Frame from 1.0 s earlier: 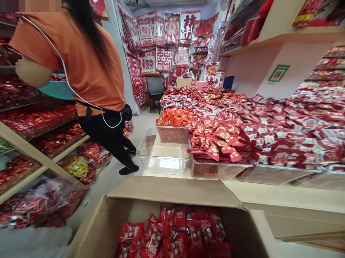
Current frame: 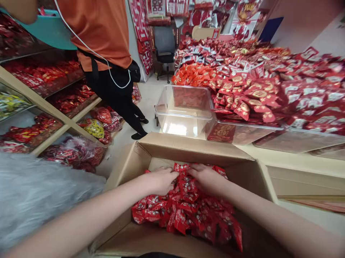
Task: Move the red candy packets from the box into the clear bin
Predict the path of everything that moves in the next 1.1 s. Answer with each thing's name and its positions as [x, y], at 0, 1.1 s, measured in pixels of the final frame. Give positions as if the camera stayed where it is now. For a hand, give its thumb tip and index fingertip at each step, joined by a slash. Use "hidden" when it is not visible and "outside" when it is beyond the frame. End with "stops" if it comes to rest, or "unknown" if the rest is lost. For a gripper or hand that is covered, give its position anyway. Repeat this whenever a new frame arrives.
left hand: [174, 188]/[180, 177] [200, 126]/[194, 114]

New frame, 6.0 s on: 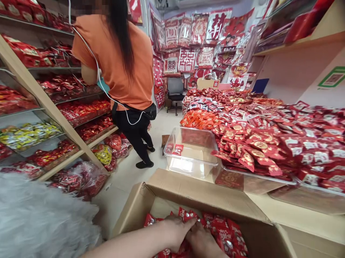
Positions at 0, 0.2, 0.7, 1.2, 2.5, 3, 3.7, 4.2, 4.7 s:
red candy packet: hidden hidden [214, 212] [209, 192] hidden hidden hidden [186, 150] [186, 150]
red candy packet: hidden hidden [203, 194] [186, 183] [162, 169] [163, 170] [165, 170] [171, 172] [187, 179]
left hand: outside/[195, 217] [187, 257]/[193, 219] [218, 211]/[213, 187] [202, 192]/[202, 182] [166, 164]/[167, 164] [167, 166]/[169, 165] [168, 167]/[171, 166] [170, 170]/[172, 161] [187, 185]/[184, 175]
right hand: [190, 249]/[182, 224] [193, 234]/[187, 230] [224, 193]/[219, 185] [218, 196]/[213, 195] unknown

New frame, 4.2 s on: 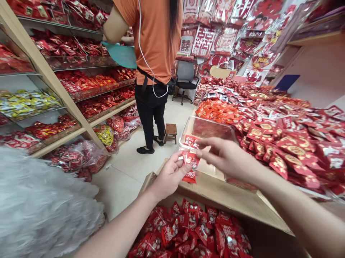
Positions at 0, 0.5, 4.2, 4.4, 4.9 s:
red candy packet: [190, 166] [207, 174] [208, 145] stops
left hand: [192, 165]/[192, 153] [212, 184]/[205, 171] [235, 175]/[250, 172] [256, 166]/[273, 151] [249, 145]/[252, 141]
right hand: [197, 151]/[195, 146] [228, 176]/[222, 167] unknown

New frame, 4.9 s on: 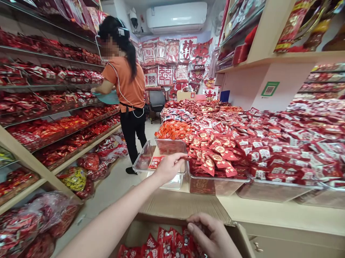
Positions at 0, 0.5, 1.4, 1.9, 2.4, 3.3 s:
left hand: [184, 160]/[188, 156] [191, 132]/[190, 130] [198, 229]/[211, 226] [166, 250]/[175, 250] [156, 228]/[162, 221] [170, 186]/[174, 186]

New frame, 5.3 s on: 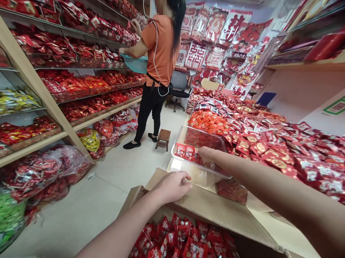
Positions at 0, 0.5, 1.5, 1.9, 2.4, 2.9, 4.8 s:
red candy packet: [207, 163] [202, 162] [204, 163] [203, 163] [204, 165] hidden [200, 157]
right hand: [195, 155]/[197, 154] [186, 161]/[187, 153] [198, 162]/[199, 158] [191, 158]/[194, 155] [190, 156]/[190, 155] unknown

